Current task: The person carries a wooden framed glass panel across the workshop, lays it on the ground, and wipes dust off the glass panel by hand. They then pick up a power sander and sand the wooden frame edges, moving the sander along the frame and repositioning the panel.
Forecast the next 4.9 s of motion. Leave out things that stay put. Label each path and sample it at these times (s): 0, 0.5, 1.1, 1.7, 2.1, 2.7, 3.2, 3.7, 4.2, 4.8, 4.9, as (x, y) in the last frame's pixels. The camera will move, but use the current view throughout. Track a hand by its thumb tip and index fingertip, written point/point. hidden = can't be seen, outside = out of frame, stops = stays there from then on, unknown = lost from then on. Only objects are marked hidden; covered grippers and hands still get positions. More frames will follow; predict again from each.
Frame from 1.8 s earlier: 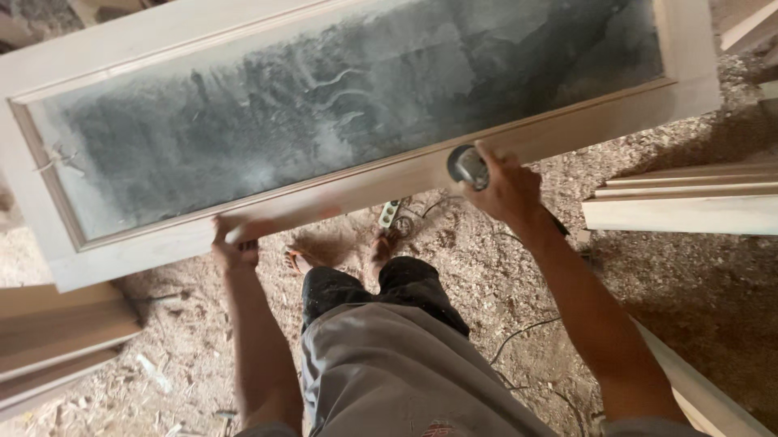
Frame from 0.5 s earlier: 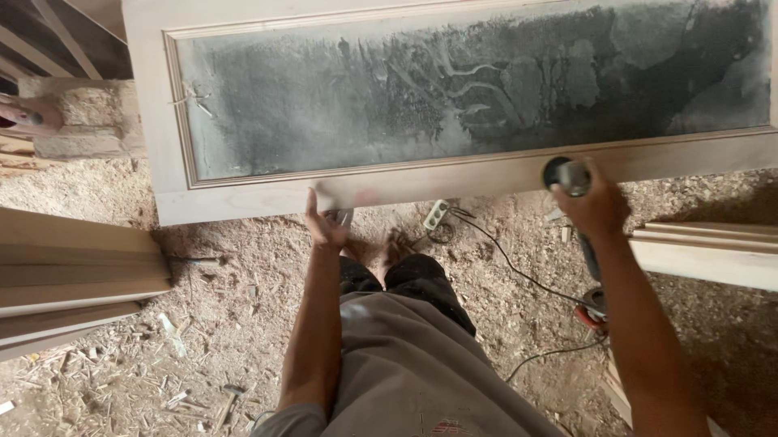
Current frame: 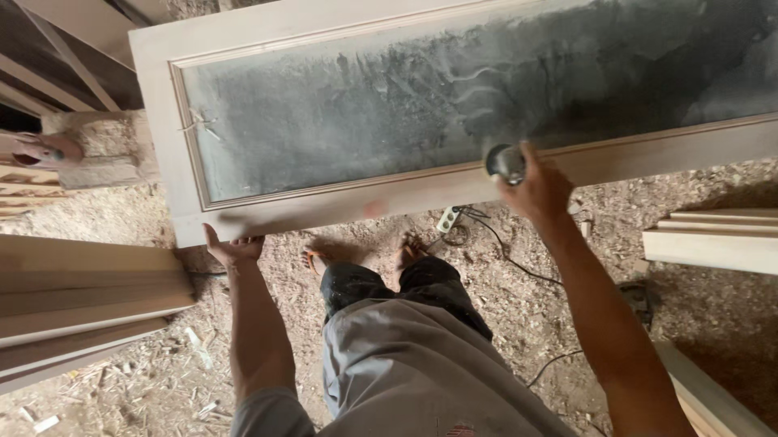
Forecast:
teal power sander with round disc: (530, 188) (376, 221) (241, 235) (171, 247) (280, 237) (460, 212) (569, 214) (423, 238) (292, 253) (198, 258) (199, 255)
left hand: (194, 219)/(228, 211) (137, 246)/(178, 227) (137, 254)/(198, 225) (132, 257)/(180, 214) (149, 234)/(194, 221) (191, 205)/(206, 201) (188, 205)/(206, 204) (185, 203)/(208, 202) (123, 234)/(173, 215) (131, 256)/(180, 218) (138, 253)/(177, 216)
right hand: (497, 178)/(524, 138) (340, 220)/(353, 175) (201, 238)/(201, 183) (125, 257)/(111, 199) (234, 235)/(239, 186) (426, 201)/(448, 161) (547, 190)/(585, 160) (389, 229)/(403, 183) (242, 240)/(249, 190) (158, 266)/(130, 213) (159, 269)/(135, 215)

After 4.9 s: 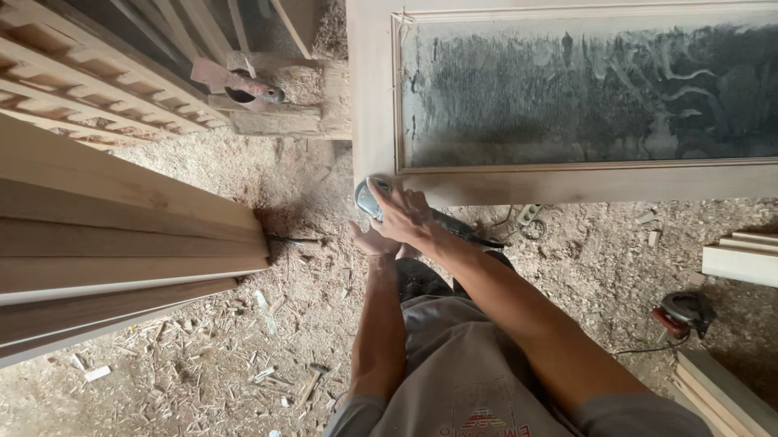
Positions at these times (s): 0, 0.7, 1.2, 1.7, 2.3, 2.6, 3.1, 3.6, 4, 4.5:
teal power sander with round disc: (416, 215) (574, 229) (723, 235) (704, 288) (702, 262) (678, 268) (637, 267) (583, 280) (478, 191) (343, 99)
left hand: (336, 206)/(372, 173) (360, 190)/(381, 187) (369, 184)/(382, 187) (540, 247)/(534, 237) (557, 280)/(552, 265) (544, 274)/(533, 265) (572, 276)/(557, 271) (550, 283)/(537, 257) (449, 220)/(417, 190) (347, 135)/(311, 125)
right hand: (368, 224)/(359, 167) (510, 208)/(528, 169) (676, 205)/(721, 186) (674, 238)/(670, 228) (668, 193)/(642, 182) (632, 196)/(613, 180) (615, 182)/(598, 174) (554, 198)/(537, 187) (541, 230)/(526, 214) (542, 286)/(551, 275)

